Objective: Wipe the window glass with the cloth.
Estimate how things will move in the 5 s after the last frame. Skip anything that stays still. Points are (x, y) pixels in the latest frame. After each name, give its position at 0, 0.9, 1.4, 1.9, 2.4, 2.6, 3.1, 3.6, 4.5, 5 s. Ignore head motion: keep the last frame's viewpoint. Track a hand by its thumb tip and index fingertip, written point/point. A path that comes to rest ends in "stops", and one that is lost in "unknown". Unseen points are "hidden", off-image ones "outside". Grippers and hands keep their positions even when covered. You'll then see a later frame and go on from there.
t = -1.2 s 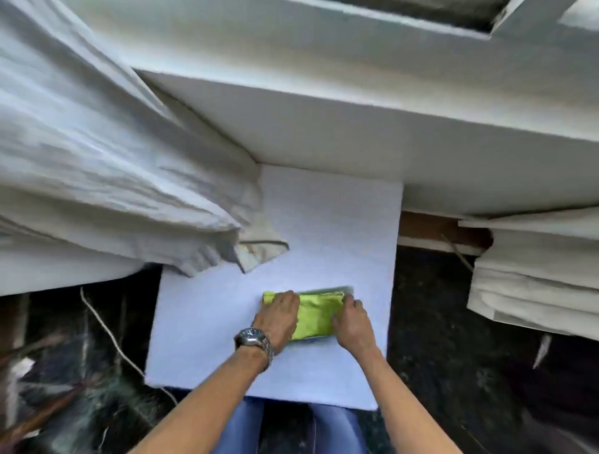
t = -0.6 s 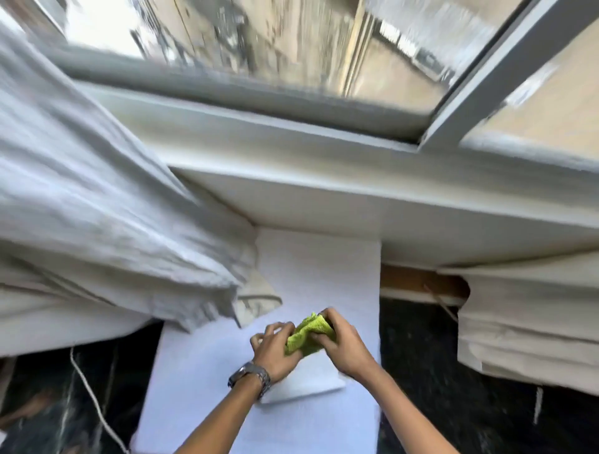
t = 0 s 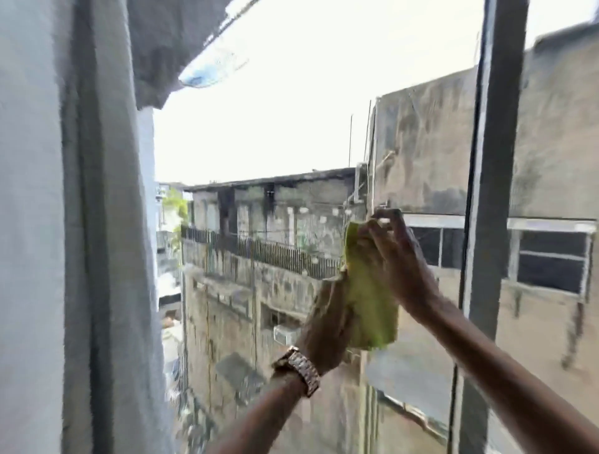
yellow-green folded cloth: (370, 286) (306, 237) (358, 194) (324, 237) (327, 300) (329, 238) (364, 266) (413, 242) (350, 240) (277, 236)
left hand: (347, 306)/(338, 275) (223, 220)/(218, 191) (228, 220)/(221, 190) (226, 222)/(216, 194) (227, 222)/(218, 195) (226, 222)/(216, 195) (226, 221)/(217, 194) (226, 221)/(214, 192) (217, 218)/(210, 196) (189, 220)/(177, 193)
right hand: (368, 238)/(367, 217) (254, 242)/(274, 196) (304, 190)/(323, 145) (279, 251)/(276, 208) (293, 332)/(272, 297) (284, 249)/(283, 208) (323, 259)/(332, 223) (368, 225)/(391, 190) (309, 233)/(304, 203) (242, 249)/(224, 232)

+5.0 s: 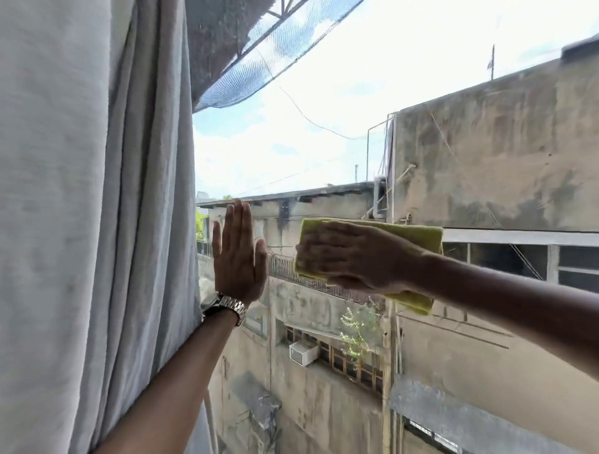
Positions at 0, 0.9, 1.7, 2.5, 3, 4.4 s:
yellow-green folded cloth: (371, 260) (417, 294) (467, 353) (517, 302) (412, 235) (488, 182)
left hand: (258, 240)/(243, 208) (258, 243)/(243, 209) (321, 251)/(309, 216) stops
right hand: (326, 276)/(302, 256) (372, 284)/(360, 248) (418, 353)/(395, 318) (457, 309)/(430, 274) (366, 216)/(369, 177) (441, 172)/(433, 131)

